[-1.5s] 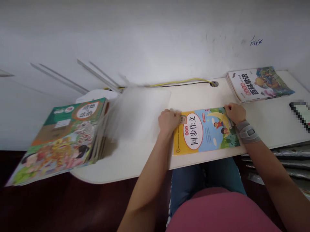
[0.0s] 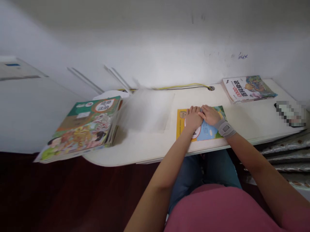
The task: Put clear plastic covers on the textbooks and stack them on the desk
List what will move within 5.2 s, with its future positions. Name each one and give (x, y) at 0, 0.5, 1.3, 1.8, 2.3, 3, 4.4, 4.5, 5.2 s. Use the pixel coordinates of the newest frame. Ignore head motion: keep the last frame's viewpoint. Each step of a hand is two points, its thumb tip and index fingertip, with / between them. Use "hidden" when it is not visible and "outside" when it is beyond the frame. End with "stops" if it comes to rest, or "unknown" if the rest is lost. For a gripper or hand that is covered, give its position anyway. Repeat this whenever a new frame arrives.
yellow and blue composition book: (201, 124) (204, 124) (203, 126) (216, 85) (248, 84) (249, 87) stops
clear plastic book cover: (145, 111) (145, 111) (145, 111) (145, 111) (145, 111) (145, 111) (187, 122) (192, 123) (184, 123)
left hand: (201, 114)/(201, 109) (189, 111)/(186, 110) (182, 128)/(182, 129) (188, 102)/(188, 100) (235, 87)/(235, 86) (209, 98)/(211, 96) (153, 138)/(154, 134) (156, 140)/(158, 136) (142, 129)/(140, 123)
right hand: (199, 113)/(199, 109) (215, 113)/(217, 106) (214, 113)/(216, 107) (220, 111)/(217, 108) (218, 111)/(217, 109) (220, 111)/(217, 108) (239, 126)/(233, 120) (239, 132)/(232, 126) (228, 133)/(229, 122)

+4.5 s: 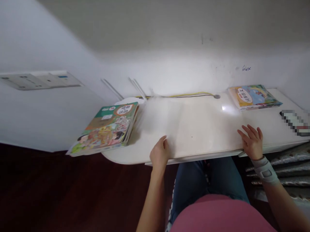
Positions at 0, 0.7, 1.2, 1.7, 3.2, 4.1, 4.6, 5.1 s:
green illustrated textbook: (108, 126) (108, 126) (107, 128) (122, 91) (203, 129) (194, 131) (194, 130) (197, 138)
clear plastic book cover: (199, 128) (191, 127) (191, 127) (191, 127) (191, 127) (187, 125) (185, 125) (185, 124)
left hand: (165, 141)/(167, 138) (154, 131)/(153, 125) (129, 130)/(128, 128) (111, 112)/(109, 104) (187, 129)/(188, 125) (174, 130)/(175, 128) (172, 129)/(175, 126) (179, 133)/(180, 132)
right hand: (244, 137)/(237, 132) (233, 138)/(234, 128) (229, 140)/(229, 131) (226, 139)/(226, 131) (231, 138)/(228, 131) (231, 138)/(228, 131) (231, 138)/(228, 131) (212, 137)/(214, 127)

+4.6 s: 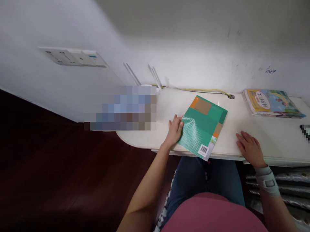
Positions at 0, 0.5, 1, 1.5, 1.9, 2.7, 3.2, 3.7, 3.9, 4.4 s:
green illustrated textbook: (202, 127) (204, 135) (205, 135) (204, 127) (199, 124) (196, 122) (205, 122) (208, 123) stops
left hand: (182, 122)/(185, 119) (188, 127)/(189, 126) (191, 128)/(189, 127) (187, 126)/(186, 125) (182, 124)/(180, 121) (183, 120)/(183, 119) (231, 133)/(228, 122) (234, 135)/(231, 125) unknown
right hand: (239, 142)/(237, 135) (220, 137)/(224, 128) (233, 120)/(234, 118) (222, 117)/(220, 108) (219, 135)/(218, 127) (220, 135)/(218, 128) (239, 135)/(240, 128) (241, 136)/(240, 128) (242, 136)/(239, 127) (245, 136)/(239, 128)

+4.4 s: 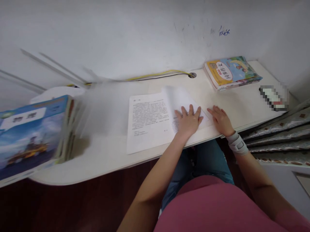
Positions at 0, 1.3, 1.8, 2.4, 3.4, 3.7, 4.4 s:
green illustrated textbook: (168, 118) (169, 118) (170, 119) (170, 119) (170, 117) (171, 118) (174, 115)
left hand: (202, 117)/(198, 108) (207, 121)/(201, 109) (208, 124)/(203, 112) (207, 126)/(205, 114) (206, 121)/(197, 105) (207, 121)/(198, 106) (210, 119)/(203, 105)
right hand: (214, 117)/(207, 110) (206, 125)/(212, 110) (206, 124)/(211, 111) (211, 119)/(212, 110) (208, 121)/(210, 108) (209, 121)/(210, 108) (210, 118)/(211, 108)

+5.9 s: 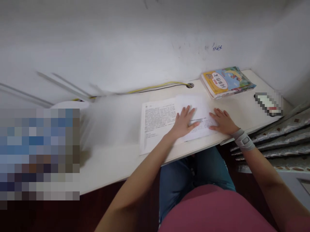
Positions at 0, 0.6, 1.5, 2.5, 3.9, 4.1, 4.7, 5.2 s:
green illustrated textbook: (176, 122) (175, 127) (180, 127) (180, 125) (199, 118) (199, 118) (199, 119) (191, 120)
left hand: (199, 123)/(194, 109) (152, 134)/(142, 125) (151, 134)/(142, 125) (146, 136)/(146, 132) (188, 134)/(184, 126) (188, 134)/(184, 126) (183, 133)/(180, 123) (150, 138)/(149, 129)
right hand: (209, 127)/(210, 114) (185, 140)/(187, 126) (191, 139)/(195, 124) (182, 144)/(182, 132) (220, 121)/(219, 115) (218, 122)/(216, 116) (199, 129)/(192, 122) (173, 140)/(170, 133)

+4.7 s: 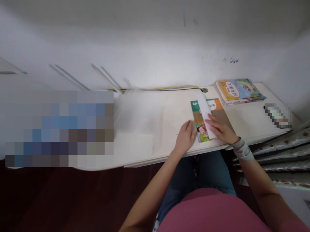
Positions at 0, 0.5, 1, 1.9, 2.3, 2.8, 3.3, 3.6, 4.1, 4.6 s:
green illustrated textbook: (211, 120) (203, 120) (202, 120) (202, 121) (201, 123) (202, 121) (201, 122) (200, 121) stops
left hand: (195, 130)/(193, 122) (166, 131)/(165, 123) (165, 130)/(162, 123) (175, 133)/(171, 124) (177, 134)/(170, 123) (177, 134)/(170, 124) (177, 134)/(170, 123) (177, 134)/(169, 123) (181, 133)/(179, 122) (202, 133)/(191, 123)
right hand: (211, 128)/(205, 121) (185, 136)/(183, 129) (182, 137)/(181, 129) (175, 124)/(177, 114) (174, 126)/(177, 116) (178, 121)/(176, 115) (177, 122)/(175, 115) (173, 123)/(173, 114) (196, 131)/(194, 119) (197, 130)/(193, 121)

